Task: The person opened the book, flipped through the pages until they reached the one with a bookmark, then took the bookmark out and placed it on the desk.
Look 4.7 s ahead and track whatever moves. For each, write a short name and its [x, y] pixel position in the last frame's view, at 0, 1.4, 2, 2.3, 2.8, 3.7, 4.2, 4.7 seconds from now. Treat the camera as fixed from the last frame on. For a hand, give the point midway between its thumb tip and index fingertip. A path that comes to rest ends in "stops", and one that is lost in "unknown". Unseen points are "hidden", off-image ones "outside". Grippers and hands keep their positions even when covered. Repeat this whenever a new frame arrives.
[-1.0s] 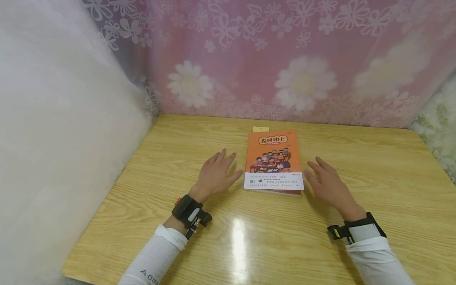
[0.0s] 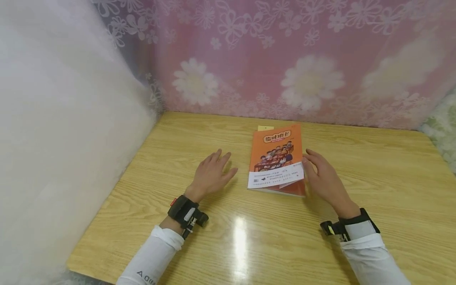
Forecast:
orange paperback book: [276, 158] [266, 156] [260, 157] [257, 159] stops
left hand: [236, 161] [239, 149] [226, 157] [225, 161] [227, 168] [250, 157] [257, 164] [258, 166]
right hand: [304, 157] [252, 151] [259, 158] [269, 159] [281, 161] [293, 171] [297, 175] [295, 176]

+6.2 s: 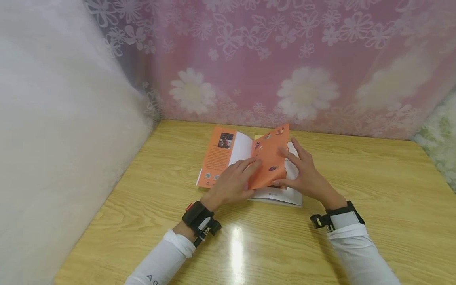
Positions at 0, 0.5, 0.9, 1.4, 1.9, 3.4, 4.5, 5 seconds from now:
left hand: [262, 175] [244, 165] [236, 165] [236, 173] [232, 173] [228, 180] [255, 175] [260, 176]
right hand: [281, 167] [279, 166] [282, 168] [286, 172] [290, 178] [291, 181] [289, 170] [283, 166]

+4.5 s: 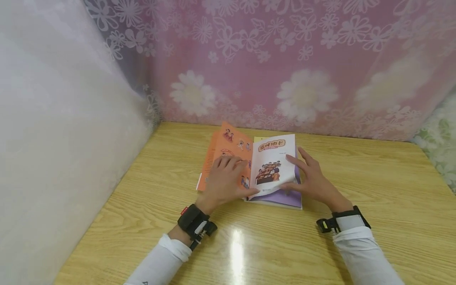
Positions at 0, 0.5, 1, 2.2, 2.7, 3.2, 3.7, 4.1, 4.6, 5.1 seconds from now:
left hand: [255, 177] [259, 178] [251, 168] [233, 176] [230, 180] [228, 183] [240, 180] [257, 180] [267, 179] [258, 174]

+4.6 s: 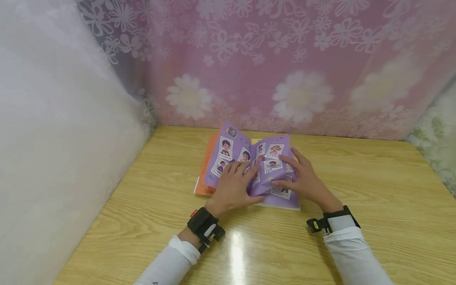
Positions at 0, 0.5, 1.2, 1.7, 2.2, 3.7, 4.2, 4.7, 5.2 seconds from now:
left hand: [264, 180] [255, 176] [228, 163] [230, 175] [230, 184] [231, 186] [246, 178] [260, 186] [258, 183]

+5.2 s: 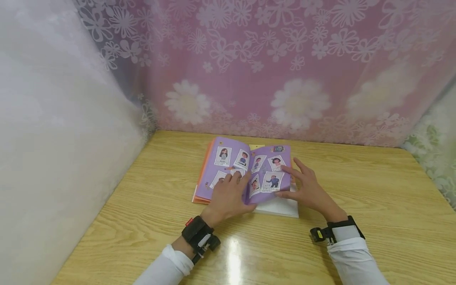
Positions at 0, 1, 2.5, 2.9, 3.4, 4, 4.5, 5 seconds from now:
left hand: [256, 188] [234, 178] [232, 191] [232, 193] [245, 189] [261, 191] [255, 188] [248, 182]
right hand: [283, 180] [286, 182] [288, 192] [287, 191] [288, 184] [284, 181] [282, 180] [285, 182]

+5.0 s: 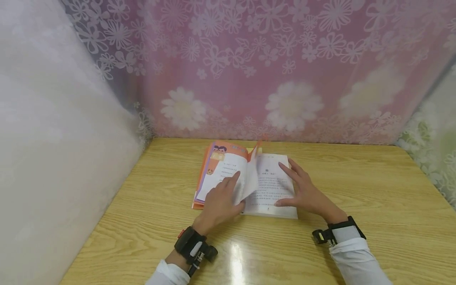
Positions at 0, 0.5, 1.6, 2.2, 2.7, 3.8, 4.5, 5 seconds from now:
left hand: [244, 185] [224, 173] [231, 191] [235, 191] [254, 194] [243, 184] [220, 181] [232, 188]
right hand: [281, 183] [283, 186] [290, 195] [286, 190] [283, 184] [280, 177] [286, 180] [286, 189]

